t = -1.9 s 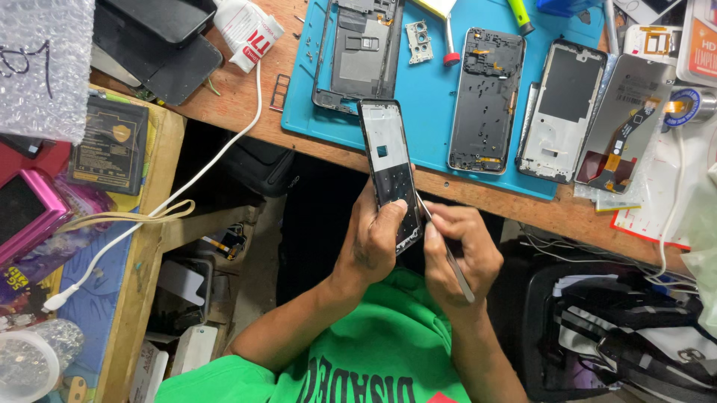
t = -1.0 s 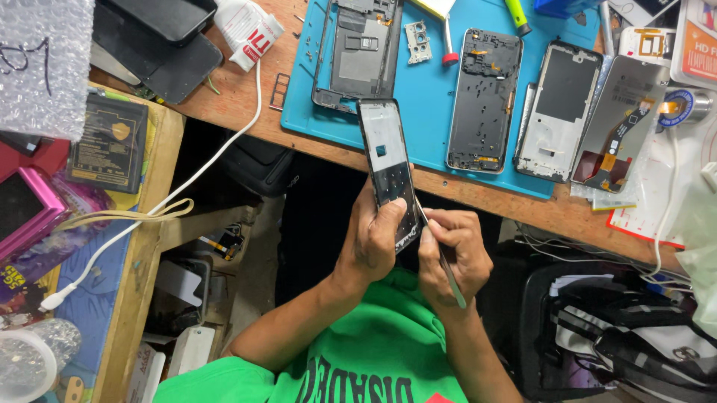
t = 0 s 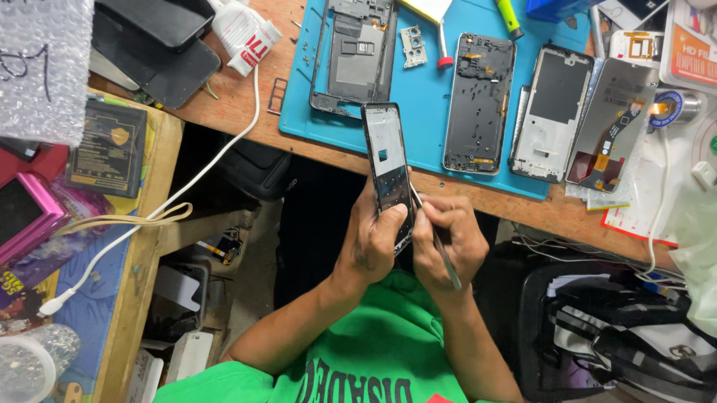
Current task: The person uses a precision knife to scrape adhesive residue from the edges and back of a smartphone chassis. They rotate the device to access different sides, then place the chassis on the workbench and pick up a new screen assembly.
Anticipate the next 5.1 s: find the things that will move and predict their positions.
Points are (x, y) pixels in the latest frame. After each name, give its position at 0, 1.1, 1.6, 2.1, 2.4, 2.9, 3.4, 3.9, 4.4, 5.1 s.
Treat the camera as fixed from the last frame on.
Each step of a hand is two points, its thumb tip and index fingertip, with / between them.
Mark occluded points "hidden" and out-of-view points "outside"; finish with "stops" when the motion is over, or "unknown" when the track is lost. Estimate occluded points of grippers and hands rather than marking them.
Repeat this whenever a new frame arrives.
silver and black phone chassis: (389, 176) (408, 205) (409, 207) (411, 207) (409, 204) (405, 204) (405, 204) (405, 209) (405, 219) (395, 215)
flat metal scraper tool: (436, 237) (453, 249) (453, 224) (457, 223) (461, 240) (452, 222) (448, 203) (446, 202) (451, 217) (445, 200)
left hand: (399, 209)/(410, 181) (397, 211)/(430, 210) (396, 216)/(428, 210) (395, 220)/(430, 205) (399, 217)/(432, 209) (390, 216)/(422, 198) (392, 217)/(425, 205) (391, 222)/(424, 212) (388, 228)/(421, 212) (365, 218)/(415, 224)
right hand: (423, 207)/(428, 213) (438, 222)/(441, 223) (441, 194)/(444, 196) (444, 193)/(443, 193) (447, 213)/(447, 215) (441, 194)/(443, 198) (435, 177)/(439, 181) (433, 173)/(437, 176) (436, 183)/(436, 183) (427, 179)/(431, 174)

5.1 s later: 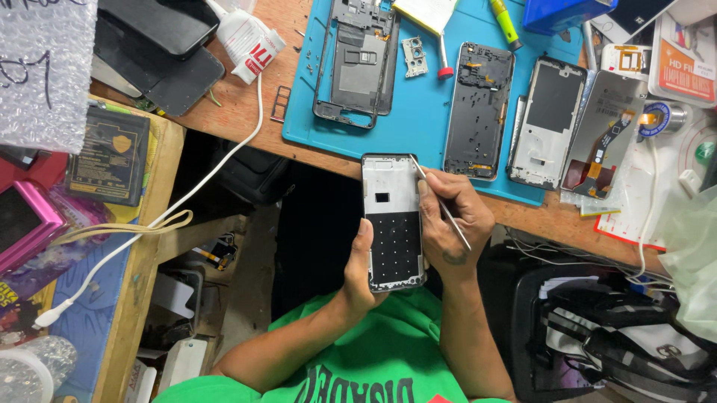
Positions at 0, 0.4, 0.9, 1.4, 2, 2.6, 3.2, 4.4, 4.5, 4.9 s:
silver and black phone chassis: (392, 221) (399, 219) (404, 223) (403, 222) (403, 221) (409, 223) (408, 222) (401, 222) stops
flat metal scraper tool: (441, 205) (442, 214) (441, 227) (437, 232) (442, 272) (441, 244) (442, 264) (440, 225) (437, 218) (443, 241)
left hand: (362, 223)/(412, 229) (378, 227)/(415, 224) (389, 232)/(418, 215) (390, 228)/(421, 213) (391, 227)/(420, 232) (400, 236)/(423, 220) (398, 232)/(423, 227) (386, 233)/(416, 212) (387, 233)/(417, 216) (384, 234)/(418, 224)
right hand: (423, 185)/(427, 179) (427, 194)/(431, 189) (427, 201)/(432, 205) (424, 207)/(430, 208) (425, 243)/(432, 249) (426, 224)/(433, 222) (426, 241)/(435, 244) (426, 200)/(433, 204) (425, 195)/(430, 196) (430, 213)/(436, 217)

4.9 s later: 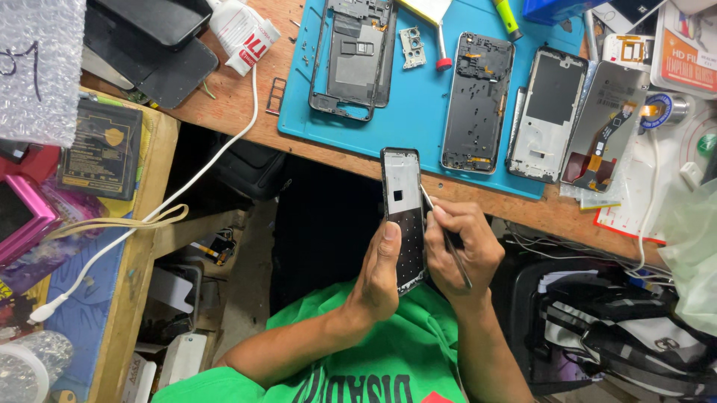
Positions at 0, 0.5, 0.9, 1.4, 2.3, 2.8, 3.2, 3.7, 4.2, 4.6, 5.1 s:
silver and black phone chassis: (404, 217) (407, 216) (409, 218) (413, 219) (413, 220) (409, 220) (407, 250) (388, 236) stops
flat metal scraper tool: (446, 237) (451, 238) (451, 241) (446, 229) (453, 250) (446, 226) (466, 237) (454, 214) (465, 215) (452, 209) (452, 205)
left hand: (386, 231)/(420, 220) (392, 231)/(423, 217) (399, 229)/(426, 213) (407, 234)/(424, 204) (406, 237)/(426, 208) (398, 241)/(417, 209) (374, 252)/(431, 263) (354, 228)/(416, 252) (354, 230)/(418, 256) (356, 227)/(417, 258) (358, 230)/(408, 239)
right hand: (433, 209)/(438, 214) (437, 219)/(442, 216) (437, 220)/(441, 218) (436, 204)/(437, 206) (438, 220)/(443, 227) (435, 197)/(439, 203) (449, 213)/(451, 212) (432, 202)/(437, 194) (441, 201)/(446, 193) (428, 198)/(433, 191) (431, 197)/(438, 195)

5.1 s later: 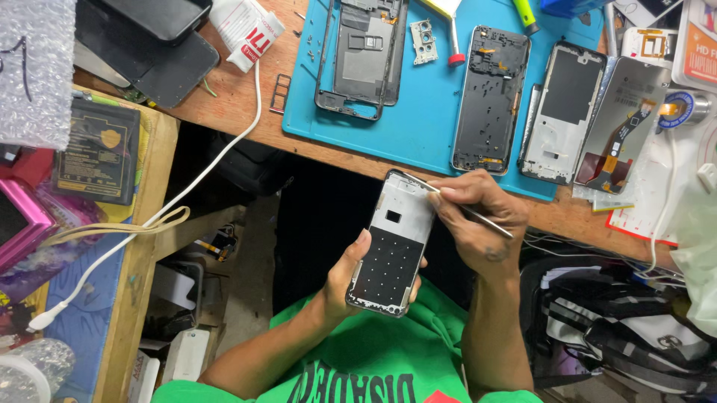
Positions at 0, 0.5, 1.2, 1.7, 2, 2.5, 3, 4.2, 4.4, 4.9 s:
silver and black phone chassis: (394, 242) (394, 240) (392, 241) (393, 241) (393, 241) (393, 239) (413, 249) (428, 253) (429, 253) (421, 247)
flat metal scraper tool: (458, 206) (462, 208) (478, 216) (464, 211) (473, 214) (452, 208) (470, 243) (472, 251) (469, 246) (465, 241)
left hand: (361, 232)/(413, 241) (361, 231)/(416, 251) (357, 232)/(418, 256) (360, 231)/(421, 255) (358, 235)/(412, 250) (359, 231)/(417, 250) (389, 254)/(432, 265) (418, 265)/(439, 260) (417, 264)/(440, 257) (402, 255)/(432, 265)
right hand: (436, 197)/(444, 195) (441, 197)/(448, 194) (458, 202)/(465, 201) (440, 199)/(450, 197) (447, 198)/(457, 198) (429, 197)/(436, 193) (456, 219)/(467, 231) (456, 226)/(470, 239) (455, 219)/(466, 229) (449, 224)/(460, 229)

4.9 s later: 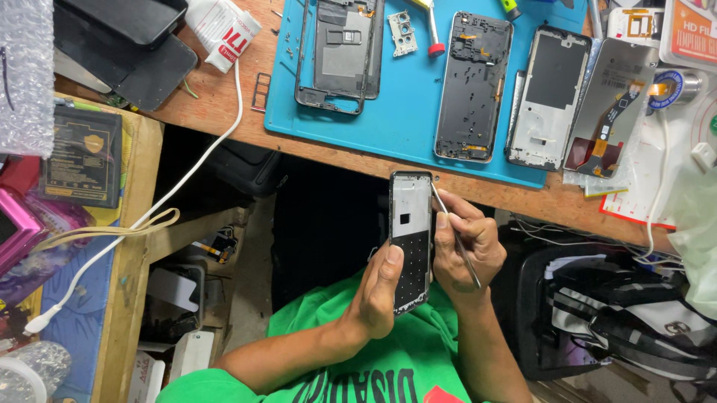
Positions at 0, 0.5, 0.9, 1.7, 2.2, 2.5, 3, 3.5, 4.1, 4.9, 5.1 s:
silver and black phone chassis: (410, 241) (417, 243) (409, 238) (377, 218) (353, 181) (381, 192) (382, 191) (388, 185) stops
flat metal scraper tool: (456, 235) (454, 239) (458, 226) (489, 239) (512, 245) (477, 234) (435, 206) (432, 247) (434, 232) (423, 241) (422, 259)
left hand: (390, 249)/(422, 259) (411, 254)/(427, 237) (393, 243)/(430, 262) (352, 238)/(406, 224) (317, 201)/(393, 201) (368, 199)/(401, 200) (352, 192)/(406, 198) (364, 191)/(408, 195) (367, 190)/(409, 196) stops
right hand: (439, 218)/(450, 223) (441, 213)/(448, 219) (443, 204)/(452, 212) (481, 229)/(481, 221) (505, 232)/(500, 225) (457, 220)/(462, 205) (420, 176)/(420, 168) (419, 214)/(422, 209) (412, 208)/(418, 198) (408, 215)/(414, 210) (406, 228)/(408, 221)

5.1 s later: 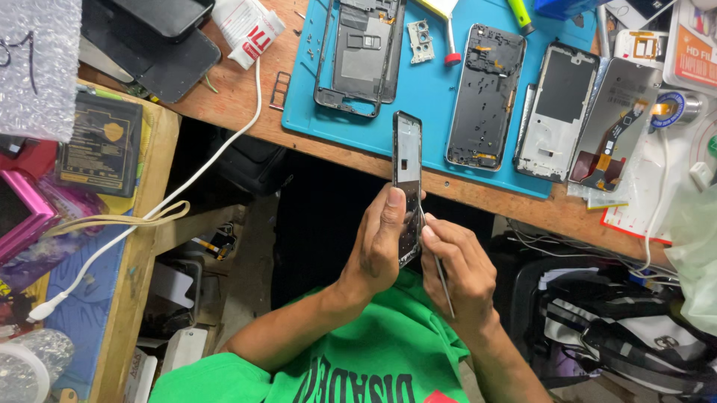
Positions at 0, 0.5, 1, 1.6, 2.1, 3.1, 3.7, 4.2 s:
silver and black phone chassis: (408, 188) (412, 183) (428, 214) (412, 189) (412, 193) (385, 178) (383, 177) (376, 172)
flat metal scraper tool: (437, 263) (466, 256) (460, 262) (528, 226) outside hidden hidden hidden
silver round-handled precision knife: (603, 31) (603, 31) (603, 31) (603, 31) (603, 31) (620, 24) outside (540, 229)
left hand: (390, 192)/(423, 201) (396, 192)/(425, 196) (419, 233)/(440, 218) (401, 207)/(427, 189) (395, 213)/(427, 188) (392, 222)/(405, 195) (388, 220)/(396, 206) (382, 210)/(376, 174)
right hand: (421, 231)/(425, 225) (447, 230)/(453, 222) (445, 245)/(442, 197) (505, 231)/(525, 184) outside (609, 37)/(627, 23) outside (515, 213)/(525, 204)

